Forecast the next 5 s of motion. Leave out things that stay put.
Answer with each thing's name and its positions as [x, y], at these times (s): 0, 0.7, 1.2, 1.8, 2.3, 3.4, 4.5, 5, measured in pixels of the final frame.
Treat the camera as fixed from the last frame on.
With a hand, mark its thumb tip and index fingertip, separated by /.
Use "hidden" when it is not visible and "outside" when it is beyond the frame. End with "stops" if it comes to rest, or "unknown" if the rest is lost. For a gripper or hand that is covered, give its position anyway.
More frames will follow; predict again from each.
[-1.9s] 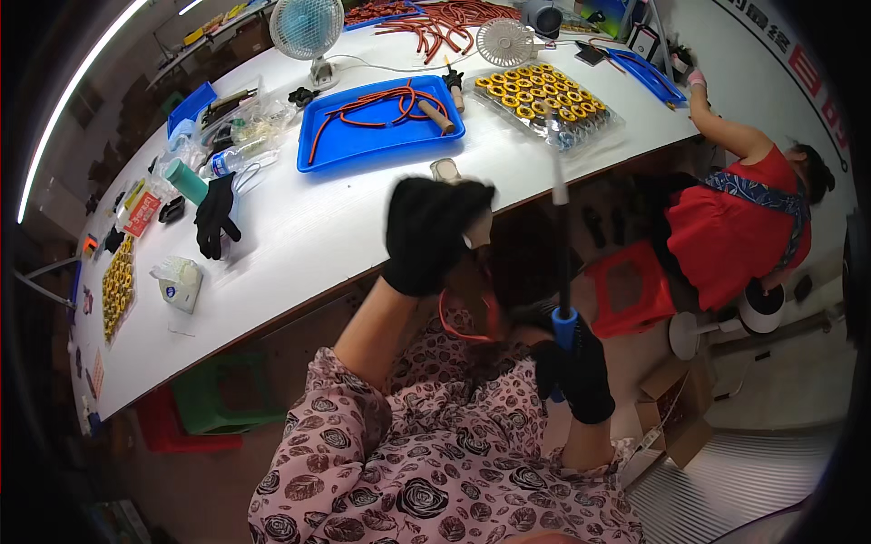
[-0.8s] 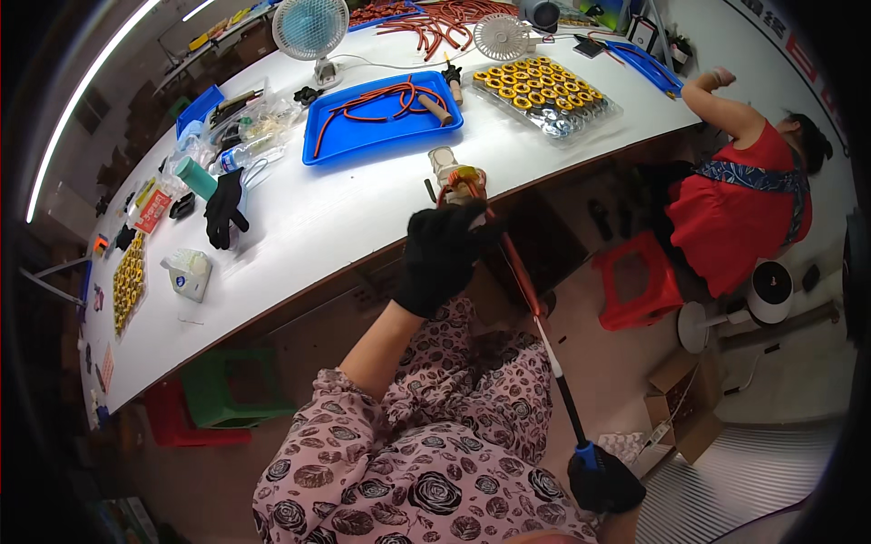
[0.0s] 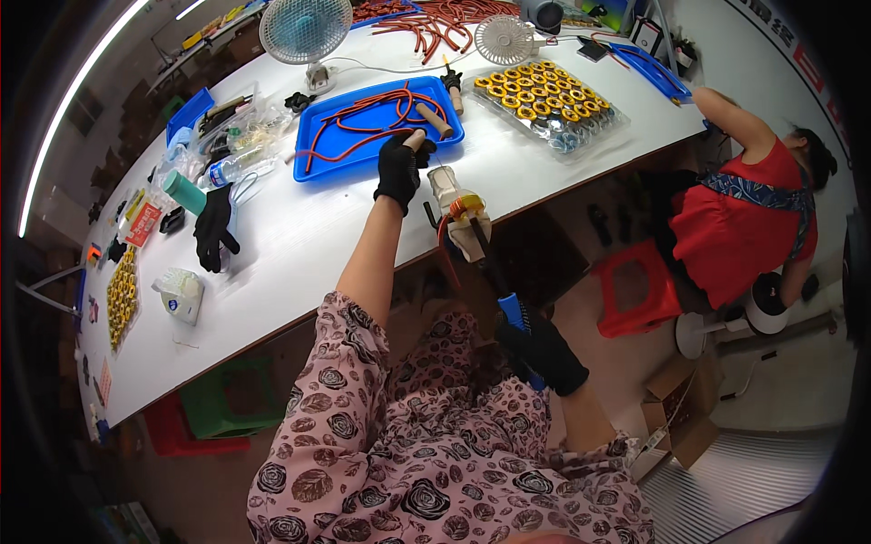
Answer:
blue-handled hook tool: [494, 272] [590, 414] [495, 276] [561, 419] [514, 343] [652, 415] [576, 431] [487, 293]
red wire strand: [395, 131] [541, 342] [463, 151] [509, 283] [425, 206] [526, 365] [514, 341] [449, 140]
left hand: [422, 131]/[428, 137] [472, 257]/[488, 236] [435, 159]/[437, 144] [458, 250]/[465, 230] [425, 151]/[421, 141] [471, 245]/[490, 231] [477, 261]/[494, 248] [438, 166]/[438, 157]
right hand: [506, 332]/[505, 325] [583, 473]/[591, 460] [502, 338]/[499, 329] [578, 472]/[566, 477] [527, 405]/[526, 395] [630, 465]/[604, 471] [588, 473]/[576, 479] [491, 356]/[488, 350]

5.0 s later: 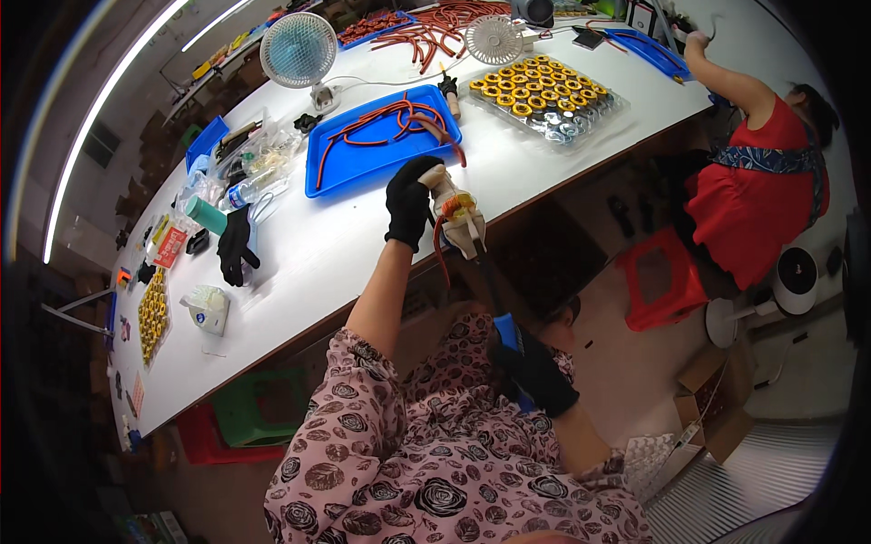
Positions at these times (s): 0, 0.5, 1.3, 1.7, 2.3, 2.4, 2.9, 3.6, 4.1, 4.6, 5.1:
blue-handled hook tool: [491, 288] [558, 416] [491, 283] [562, 411] [510, 307] [507, 304] [519, 293] [492, 291] [492, 298] [569, 411] [554, 323]
red wire strand: [444, 143] [505, 297] [431, 163] [500, 289] [469, 187] [462, 192] [466, 190] [499, 187] [503, 126] [504, 273] [513, 142]
left hand: [436, 169]/[435, 160] [470, 259]/[477, 237] [440, 161]/[437, 155] [445, 246]/[452, 228] [445, 156]/[449, 144] [440, 166]/[443, 153] [430, 157]/[433, 148] [443, 183]/[456, 159] [459, 125]/[458, 128] [470, 273]/[482, 250] [445, 124]/[451, 110]
right hand: [498, 351]/[496, 345] [586, 463]/[576, 464] [492, 344]/[495, 344] [576, 478]/[568, 475] [505, 385]/[522, 363] [508, 374]/[521, 357] [539, 354]/[541, 349] [500, 362]/[499, 361] [504, 370]/[499, 364] [583, 464]/[571, 467] [554, 391]/[553, 388]

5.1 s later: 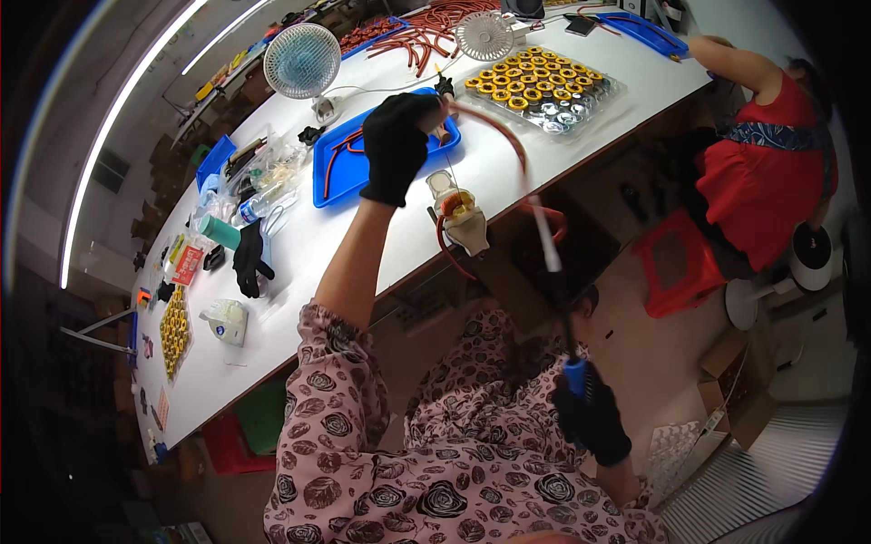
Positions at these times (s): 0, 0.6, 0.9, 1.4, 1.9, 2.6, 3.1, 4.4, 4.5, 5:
blue-handled hook tool: [565, 316] [504, 296] [611, 436] [547, 302] [449, 139] [512, 223] [580, 184] [623, 446] [642, 423] [521, 342]
red wire strand: [509, 136] [462, 159] [444, 209] [444, 234] [452, 252] [461, 267] [534, 320] [433, 217] [418, 189] [463, 270]
left hand: [440, 124]/[444, 110] [429, 169]/[426, 152] [485, 265]/[508, 247] [482, 279]/[469, 259] [479, 296]/[473, 277] [445, 290]/[445, 277] [493, 217]/[514, 202] [460, 250]/[466, 231] [473, 256]/[473, 239] [483, 313]/[473, 298]
right hand: [567, 385]/[567, 382] [527, 383]/[527, 380] [612, 481]/[616, 481] [541, 364]/[541, 357] [470, 205]/[471, 189] [501, 291]/[506, 281] [549, 286]/[552, 268] [614, 484]/[608, 495] [630, 473]/[622, 477] [532, 411]/[542, 386]

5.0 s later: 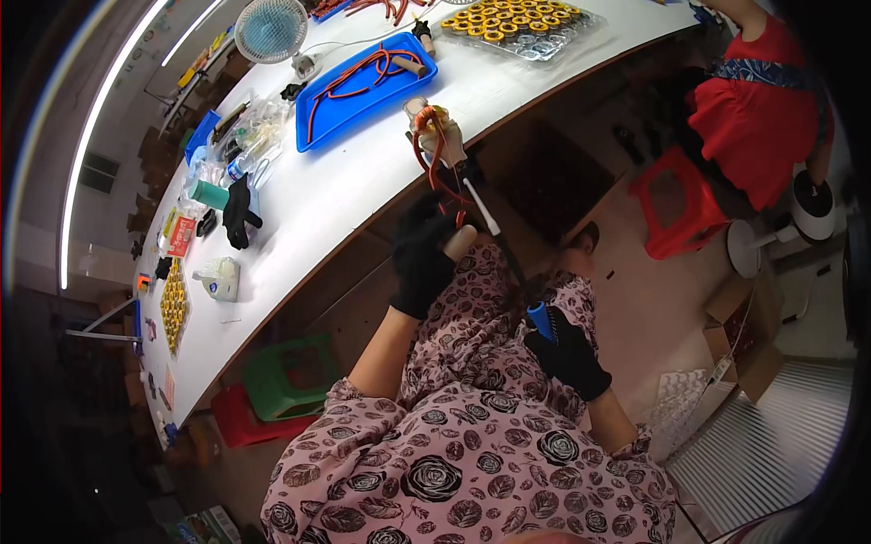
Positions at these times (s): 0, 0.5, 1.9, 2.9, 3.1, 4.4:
blue-handled hook tool: [513, 265] [531, 298] [556, 316] [588, 231] [613, 229] [473, 219]
red wire strand: [444, 188] [478, 236] [478, 227] [474, 253] [505, 243] [369, 46]
left hand: [468, 230]/[457, 216] [493, 260]/[488, 259] [471, 216]/[471, 191] [493, 223]/[483, 208] [505, 204]/[508, 189] [375, 28]/[378, 25]
right hand: [529, 338]/[540, 313] [543, 372]/[550, 341] [570, 384]/[572, 366] [575, 308]/[578, 297] [595, 303]/[598, 293] [494, 290]/[491, 283]

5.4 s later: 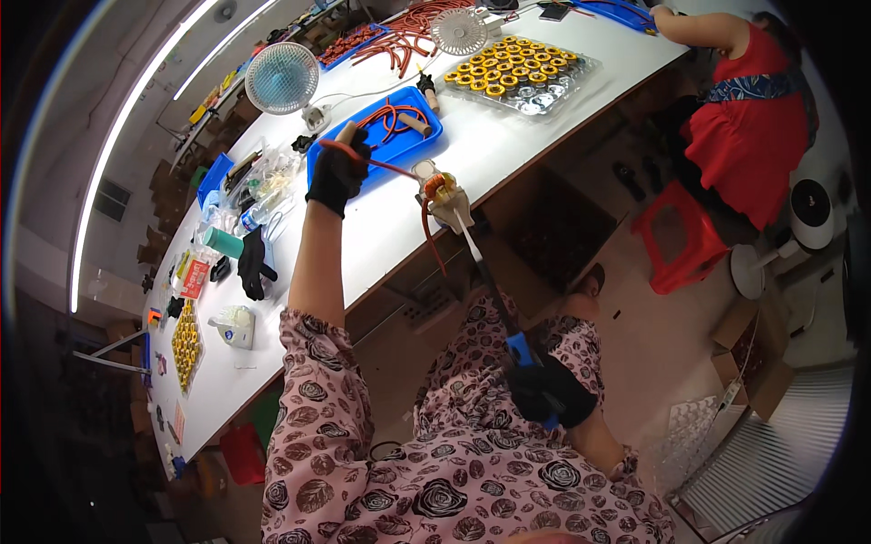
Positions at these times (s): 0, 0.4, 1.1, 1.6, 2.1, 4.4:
blue-handled hook tool: [495, 294] [660, 422] [507, 324] [536, 352] [562, 370] [517, 292]
red wire strand: [378, 165] [454, 173] [455, 252] [478, 301] [487, 322] [454, 234]
left hand: [357, 128]/[369, 138] [481, 253]/[489, 230] [477, 300]/[478, 297] [475, 321]/[470, 305] [476, 264]/[488, 240] [272, 278]/[259, 251]
right hand: [521, 373]/[516, 372] [629, 456]/[625, 464] [533, 385]/[542, 357] [559, 417]/[575, 384] [580, 441]/[585, 413] [535, 372]/[537, 374]

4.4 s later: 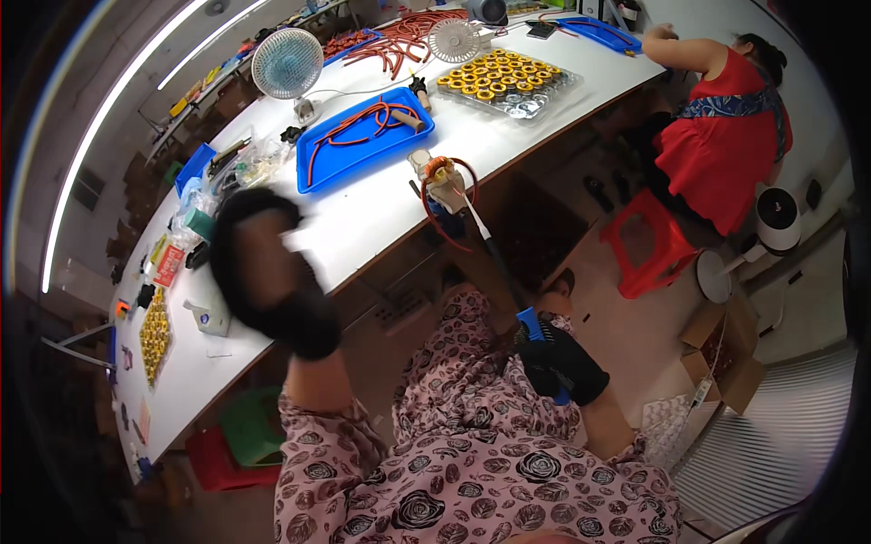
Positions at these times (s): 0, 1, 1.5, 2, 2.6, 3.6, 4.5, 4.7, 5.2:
blue-handled hook tool: [505, 272] [515, 231] [482, 167] [514, 179] [482, 262] [624, 355] [530, 359] [555, 381] [486, 272]
red wire strand: [472, 188] [473, 189] [479, 187] [505, 212] [457, 97] [472, 148] [472, 276] [525, 288] [485, 85]
left hand: [285, 223]/[274, 194] [457, 249]/[470, 223] [461, 264]/[477, 250] [456, 224]/[461, 204] [419, 121]/[419, 118] [431, 216]/[428, 200] [451, 252]/[450, 234] [471, 242]/[478, 222] [442, 62]/[447, 55]
right hand: [526, 348]/[527, 352] [513, 295]/[513, 289] [472, 240]/[476, 219] [504, 265]/[509, 247] [498, 319]/[496, 315] [617, 403]/[611, 410] [556, 403]/[544, 401] [583, 431]/[577, 424] [510, 333]/[506, 326]

